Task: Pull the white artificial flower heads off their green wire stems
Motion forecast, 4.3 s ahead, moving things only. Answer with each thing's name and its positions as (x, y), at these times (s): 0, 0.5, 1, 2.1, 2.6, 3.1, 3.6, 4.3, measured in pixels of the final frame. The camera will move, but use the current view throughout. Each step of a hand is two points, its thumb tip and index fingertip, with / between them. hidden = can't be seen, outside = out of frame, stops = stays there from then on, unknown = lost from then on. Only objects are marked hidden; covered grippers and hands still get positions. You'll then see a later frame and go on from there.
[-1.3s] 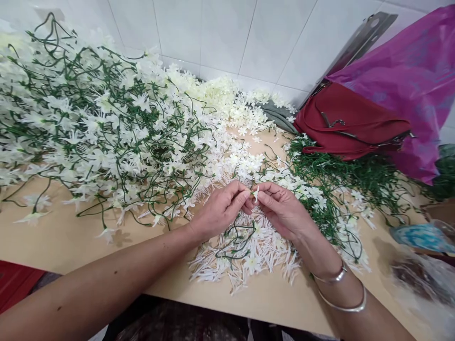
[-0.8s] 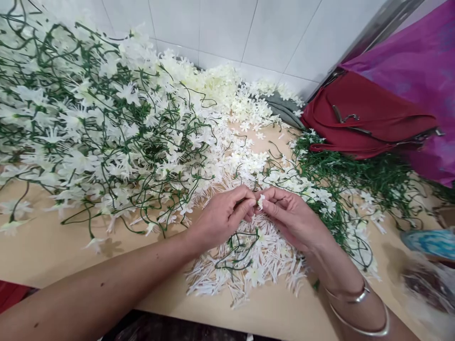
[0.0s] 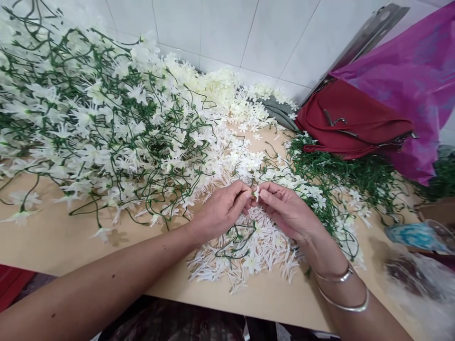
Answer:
white artificial flower head: hidden hidden hidden hidden hidden (265, 180) (267, 190) (266, 191)
left hand: (251, 193)/(249, 205) (251, 196)/(248, 208) (237, 176)/(243, 169) (246, 194)/(248, 193) (243, 179)/(244, 172) (260, 175)/(259, 179) (266, 184)/(265, 190) (265, 190)/(265, 189)
right hand: (259, 193)/(257, 195) (255, 196)/(258, 201) (272, 184)/(274, 186) (274, 183)/(274, 181) (270, 185)/(267, 188) (283, 181)/(289, 181) (272, 188)/(280, 189) (267, 191)/(267, 191)

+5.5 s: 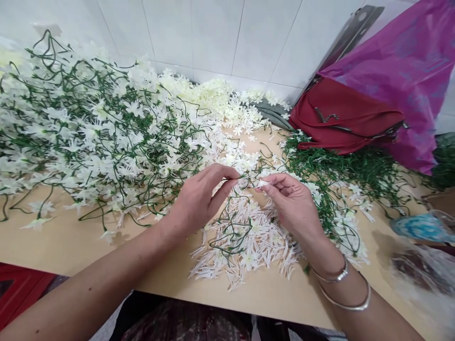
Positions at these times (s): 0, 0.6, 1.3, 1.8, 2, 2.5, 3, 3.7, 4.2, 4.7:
white artificial flower head: (262, 184) (258, 197) (256, 199) (251, 199) (248, 198) (247, 198) (247, 196) (247, 198) hidden hidden
green wire stem: (242, 176) (248, 196) (248, 199) (244, 198) (242, 198) (242, 199) (242, 198) (242, 199) hidden hidden
left hand: (233, 183)/(237, 182) (244, 199)/(248, 197) (243, 200)/(248, 198) (241, 199)/(243, 204) (240, 199)/(240, 208) (239, 200)/(241, 207) (239, 198)/(239, 206) (242, 200)/(242, 209) (162, 110)/(157, 54) (242, 195)/(239, 197)
right hand: (262, 185)/(263, 181) (257, 196)/(255, 195) (255, 198)/(254, 199) (248, 198)/(250, 200) (245, 195)/(247, 199) (244, 196)/(245, 200) (246, 197)/(247, 198) (245, 198)/(247, 202) (273, 179)/(270, 179) (256, 189)/(255, 190)

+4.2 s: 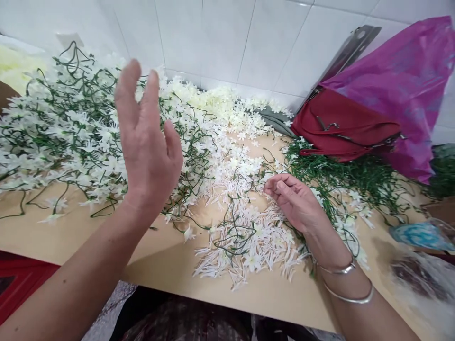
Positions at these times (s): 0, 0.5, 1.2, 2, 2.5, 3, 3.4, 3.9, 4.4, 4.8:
green wire stem: hidden hidden (249, 188) (249, 197) (248, 199) (248, 199) (246, 198) (247, 193) hidden hidden
left hand: (179, 117)/(182, 71) (246, 198)/(243, 200) (244, 189)/(248, 184) (248, 199)/(250, 199) (249, 201)/(247, 204) (248, 199)/(248, 203) (245, 197)/(247, 201) (243, 196)/(247, 195) (254, 176)/(252, 175) (253, 174)/(250, 178)
right hand: (277, 183)/(273, 183) (259, 192)/(259, 193) (264, 188)/(263, 187) (256, 196)/(261, 198) (252, 200)/(259, 203) (250, 195)/(257, 200) (250, 196)/(256, 199) (266, 183)/(273, 183) (275, 181)/(278, 178) (277, 180)/(282, 174)

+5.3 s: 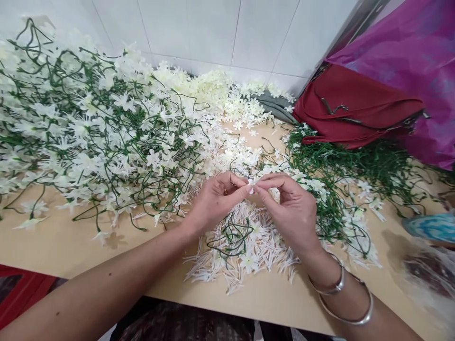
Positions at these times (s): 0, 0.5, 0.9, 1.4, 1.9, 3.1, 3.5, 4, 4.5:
white artificial flower head: (252, 185) (253, 186) (253, 189) (263, 183) (259, 189) (253, 190) stops
left hand: (253, 188)/(248, 193) (253, 190)/(252, 193) (255, 192)/(253, 195) (245, 201)/(245, 200) (247, 181)/(247, 186) (249, 189)/(247, 197) stops
right hand: (258, 187)/(259, 188) (260, 189)/(257, 195) (257, 188)/(253, 186) (264, 180)/(269, 181) (257, 187)/(259, 187) (250, 189)/(253, 191) stops

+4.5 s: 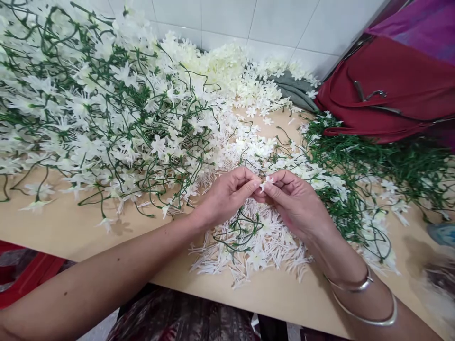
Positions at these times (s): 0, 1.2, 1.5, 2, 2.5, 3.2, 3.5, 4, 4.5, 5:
white artificial flower head: hidden hidden hidden hidden (273, 173) (275, 178) (281, 177) (289, 172) (293, 174) (282, 180)
green wire stem: hidden hidden hidden hidden hidden hidden hidden hidden (250, 146) (266, 178)
left hand: (265, 183)/(261, 190) (266, 197)/(267, 199) (267, 190)/(264, 193) (269, 193)/(268, 198) (272, 179)/(274, 178) (274, 189)/(285, 174) (251, 164)/(258, 154) (246, 191)/(240, 198) (250, 151)/(251, 150) (265, 177)/(263, 183)
right hand: (264, 183)/(269, 185) (279, 176)/(277, 175) (288, 172)/(286, 167) (286, 171)/(290, 170) (278, 179)/(281, 182) (277, 181)/(281, 186) (286, 176)/(297, 180) (287, 172)/(304, 175) (294, 177)/(303, 171) (284, 182)/(289, 178)

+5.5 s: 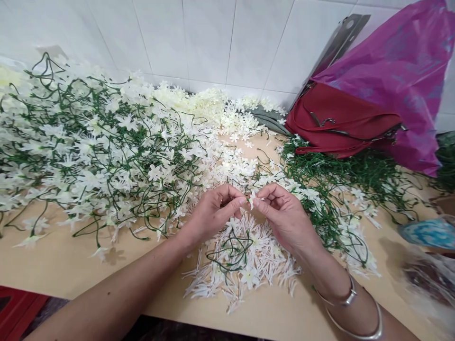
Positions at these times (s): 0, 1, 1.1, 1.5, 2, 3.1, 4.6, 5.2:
white artificial flower head: (252, 199) (246, 198) (247, 197) (248, 195) (248, 196) (246, 196) stops
green wire stem: (247, 199) (242, 198) (243, 197) (243, 196) (243, 194) (241, 194) (241, 195) (239, 191)
left hand: (246, 200)/(243, 206) (243, 199)/(241, 204) (243, 197)/(241, 203) (240, 194)/(241, 200) (241, 195)/(241, 201) (247, 196)/(240, 200) (247, 197)/(240, 202) (242, 191)/(240, 197)
right hand: (252, 201)/(260, 201) (247, 199)/(259, 202) (247, 198)/(257, 200) (248, 199)/(257, 198) (249, 198)/(258, 198) (246, 200)/(257, 198) (246, 198)/(259, 197) (251, 197)/(248, 186)

